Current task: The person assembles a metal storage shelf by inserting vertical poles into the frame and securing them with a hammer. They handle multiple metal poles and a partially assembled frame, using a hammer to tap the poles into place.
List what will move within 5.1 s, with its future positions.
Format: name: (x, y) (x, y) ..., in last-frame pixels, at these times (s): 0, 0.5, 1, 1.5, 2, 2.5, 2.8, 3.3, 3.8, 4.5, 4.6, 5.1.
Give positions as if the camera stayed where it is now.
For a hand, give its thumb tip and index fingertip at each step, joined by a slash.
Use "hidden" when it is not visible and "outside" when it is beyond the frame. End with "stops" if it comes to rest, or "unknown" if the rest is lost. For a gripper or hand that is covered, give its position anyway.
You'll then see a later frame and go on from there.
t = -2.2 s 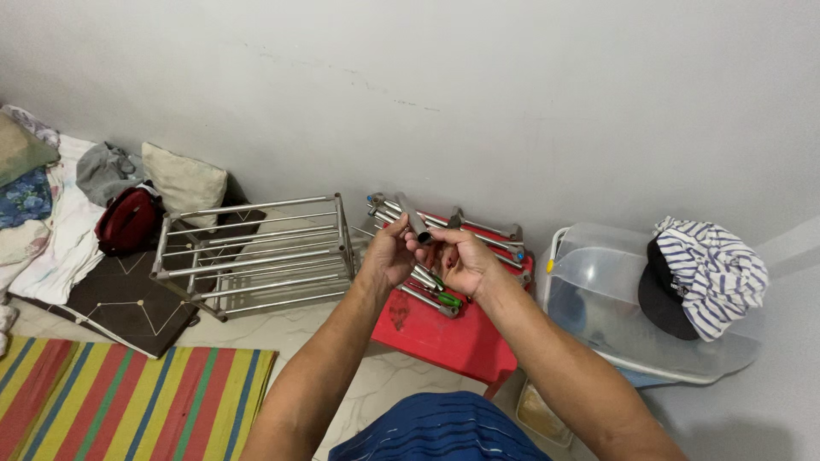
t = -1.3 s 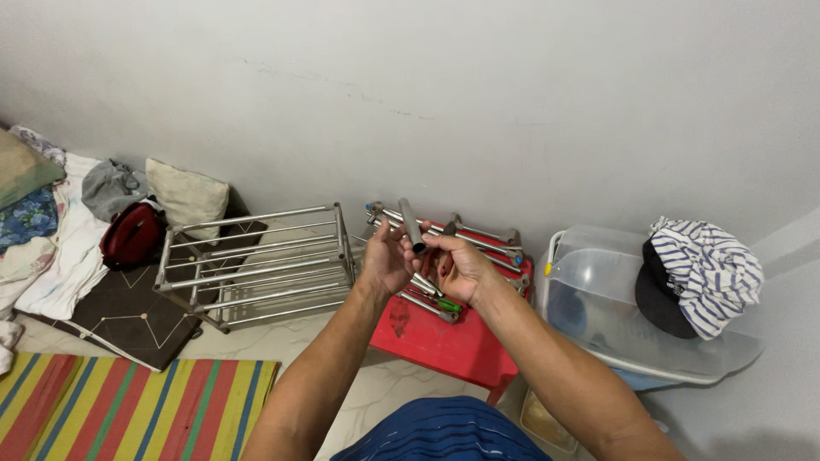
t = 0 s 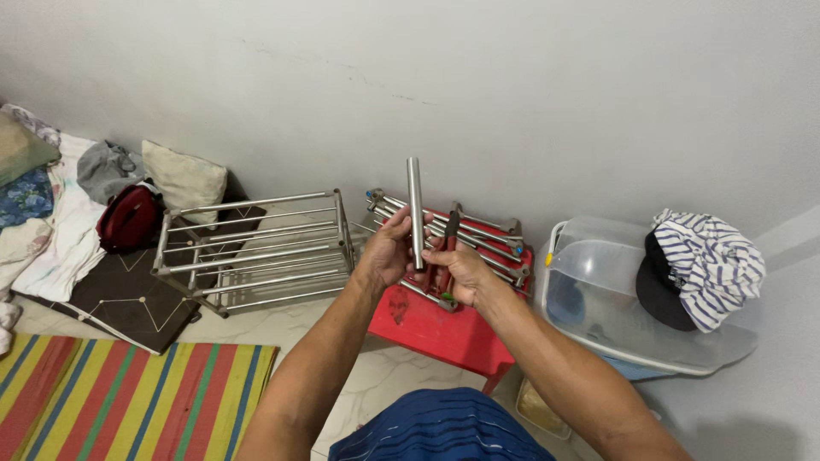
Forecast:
short steel tube: (415, 214) (413, 215) (422, 215) (419, 217) (414, 219) (423, 246) (428, 259) (436, 247) (433, 258) (435, 270) stops
red-handled pliers: (447, 247) (448, 243) (453, 247) (452, 247) (457, 240) (460, 270) (473, 268) (483, 251) (470, 264) (465, 279) stops
left hand: (408, 215)/(421, 203) (406, 214)/(417, 200) (414, 219)/(420, 205) (414, 222)/(421, 211) (416, 224)/(416, 213) (415, 246)/(433, 249) (426, 259)/(435, 260) (414, 285)/(419, 282) (405, 278)/(406, 275) (410, 274)/(401, 258) stops
right hand: (423, 251)/(429, 243) (425, 252)/(433, 244) (425, 253)/(433, 245) (436, 263)/(438, 248) (430, 258)/(440, 238) (433, 284)/(446, 268) (450, 282)/(461, 272) (461, 266)/(474, 257) (453, 278)/(464, 273) stops

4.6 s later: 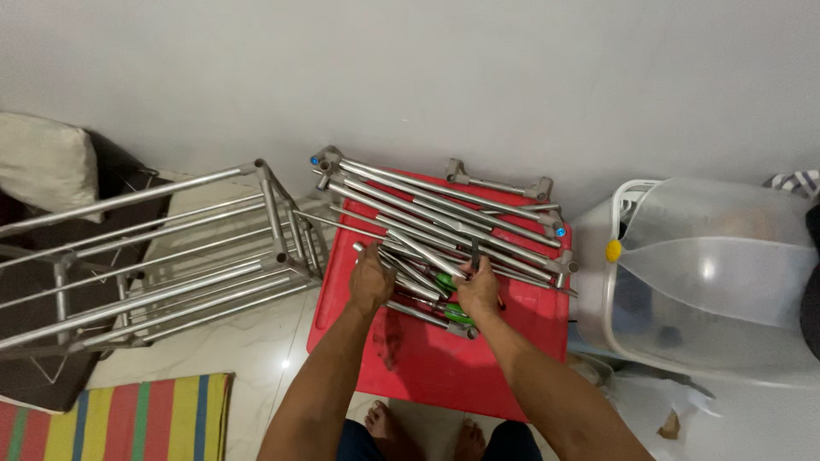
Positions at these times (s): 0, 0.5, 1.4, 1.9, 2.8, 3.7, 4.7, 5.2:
short steel tube: (427, 255) (424, 257) (413, 262) (405, 259) (212, 306) (134, 385) outside (167, 439)
red-handled pliers: (475, 265) (475, 259) (472, 249) (488, 249) (475, 295) (400, 407) (362, 433) (375, 413)
left hand: (395, 268)/(374, 240) (395, 271)/(373, 238) (375, 247)/(368, 237) (354, 221)/(349, 207) (135, 283)/(201, 286) (38, 363)/(151, 303) outside/(185, 380) (76, 453)/(168, 335)
right hand: (456, 277)/(468, 266) (460, 271)/(470, 261) (453, 253)/(464, 250) (465, 278)/(478, 246) (399, 375)/(438, 300) (351, 458)/(359, 361) outside outside/(343, 425)

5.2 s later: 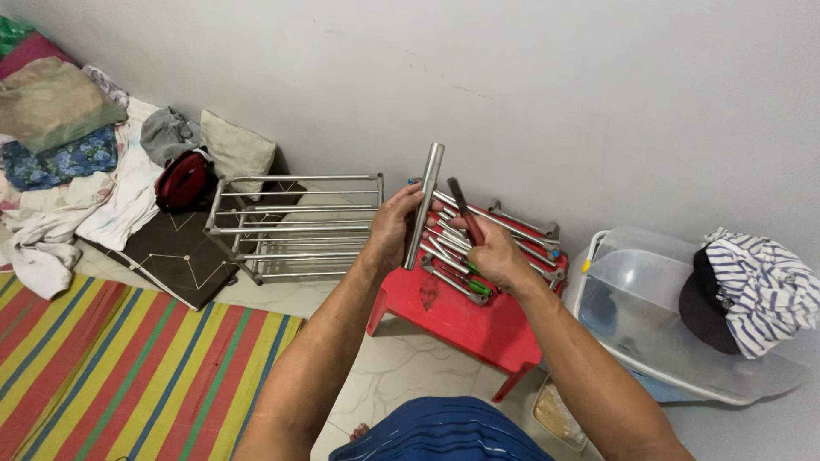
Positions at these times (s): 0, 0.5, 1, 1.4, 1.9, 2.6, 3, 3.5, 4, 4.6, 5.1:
short steel tube: (423, 206) (427, 211) (434, 208) (434, 212) (434, 218) (433, 213) (417, 229) (415, 231) (422, 210) (440, 225) (439, 195)
red-handled pliers: (468, 218) (459, 225) (462, 230) (463, 238) (462, 241) (461, 236) (459, 234) (459, 239) (468, 229) (504, 210) (462, 243)
left hand: (416, 195)/(428, 185) (429, 204)/(436, 195) (436, 209)/(439, 198) (438, 216)/(438, 202) (436, 221)/(439, 209) (427, 211)/(442, 214) (419, 206)/(436, 220) (413, 208)/(431, 217) (419, 208)/(422, 201) (394, 212)/(404, 222) (391, 206)/(403, 211)
right hand: (476, 257)/(456, 226) (469, 262)/(448, 220) (476, 274)/(447, 240) (478, 275)/(447, 250) (478, 281)/(451, 259) (471, 276)/(441, 251) (474, 283)/(439, 254) (468, 282)/(438, 248) (460, 242)/(456, 246) (488, 221)/(484, 222) (468, 287)/(445, 251)

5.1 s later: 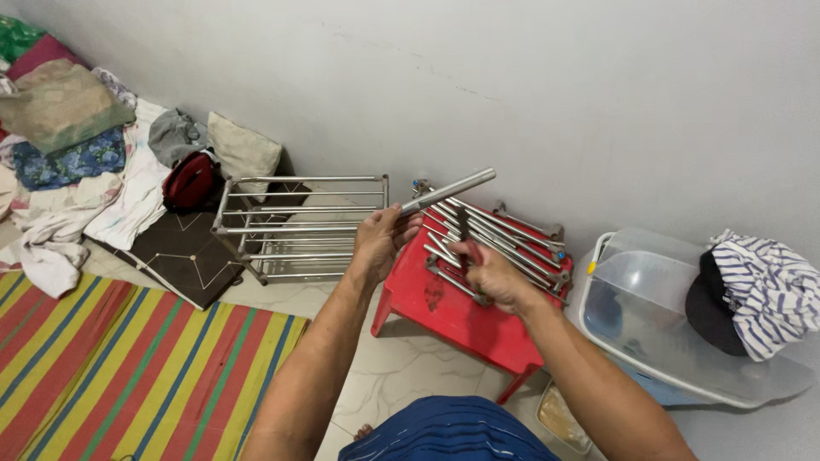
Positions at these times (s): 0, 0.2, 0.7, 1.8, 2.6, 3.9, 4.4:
short steel tube: (443, 193) (449, 190) (462, 198) (461, 205) (455, 196) (465, 205) (463, 212)
red-handled pliers: (466, 241) (449, 241) (452, 238) (452, 242) (451, 246) stops
left hand: (396, 204)/(408, 209) (405, 204)/(406, 208) (418, 210)/(425, 207) (425, 218)/(432, 210) (416, 216)/(427, 220) (425, 216)/(428, 234) (433, 225)/(432, 222)
right hand: (472, 285)/(449, 249) (459, 286)/(436, 242) (457, 277)/(433, 234) (461, 286)/(436, 266) (458, 284)/(437, 258) (471, 284)/(443, 265) (471, 284)/(440, 263)

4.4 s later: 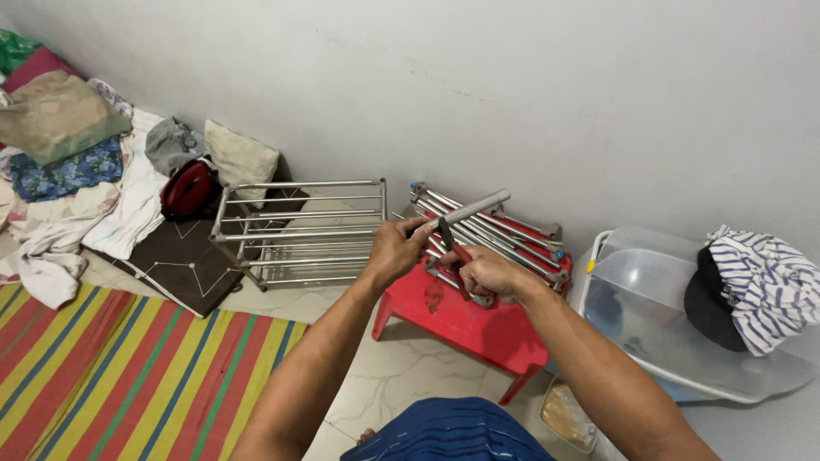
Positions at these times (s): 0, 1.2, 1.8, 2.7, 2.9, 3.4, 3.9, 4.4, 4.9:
short steel tube: (461, 214) (449, 197) (436, 217) (430, 233) (429, 243) (428, 240) (428, 243) (429, 234) (432, 227)
red-handled pliers: (455, 250) (482, 207) (457, 207) (451, 231) (452, 241) (452, 249) (451, 247) (453, 237) (462, 232)
left hand: (431, 228)/(430, 225) (439, 229)/(429, 209) (415, 240)/(419, 234) (424, 218)/(428, 235) (418, 231)/(433, 239) (407, 237)/(424, 248) (415, 233)/(429, 246) (420, 231)/(433, 234) (427, 228)/(433, 224)
right hand: (470, 286)/(439, 266) (469, 210)/(466, 214) (446, 219)/(449, 213) (435, 227)/(430, 229) (437, 236)/(428, 236) (438, 236)/(432, 237) (438, 240)/(434, 241) (439, 246)/(443, 238) (443, 254)/(451, 243)

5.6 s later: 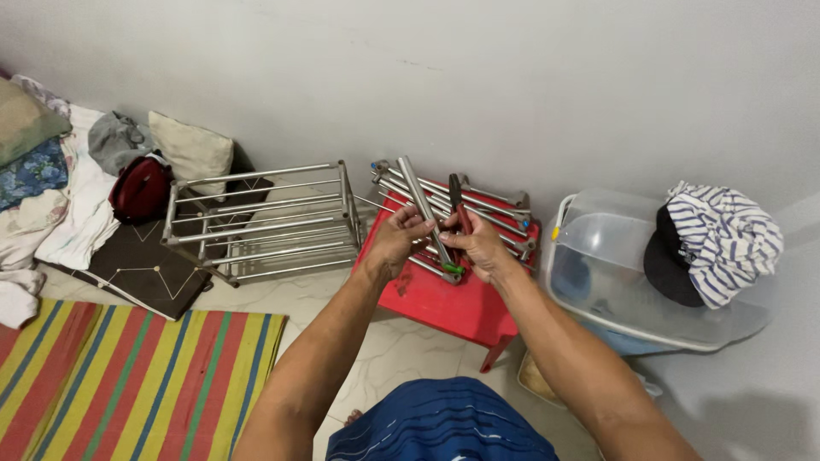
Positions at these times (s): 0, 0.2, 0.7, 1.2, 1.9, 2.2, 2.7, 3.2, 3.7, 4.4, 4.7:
short steel tube: (424, 211) (425, 207) (434, 208) (441, 226) (432, 239) (425, 252) (426, 257) (430, 255) (431, 252) (432, 253) (426, 249)
red-handled pliers: (460, 211) (471, 210) (508, 210) (506, 219) (463, 236) (455, 249) (457, 252) stops
left hand: (430, 222)/(426, 210) (438, 215)/(428, 208) (441, 212)/(443, 205) (445, 229)/(438, 217) (435, 240)/(432, 239) (427, 250)/(426, 251) (429, 255)/(427, 256) (433, 254)/(429, 252) (434, 251)/(432, 251) (434, 251)/(432, 250) (428, 246)/(425, 245)
right hand: (442, 238)/(449, 223) (451, 235)/(458, 221) (503, 209)/(493, 219) (505, 216)/(499, 232) (458, 250)/(466, 244) (460, 267)/(466, 258) (462, 273)/(463, 260) (464, 273)/(463, 259) (463, 273)/(464, 257) (487, 246)/(488, 238) (487, 244)/(489, 236)

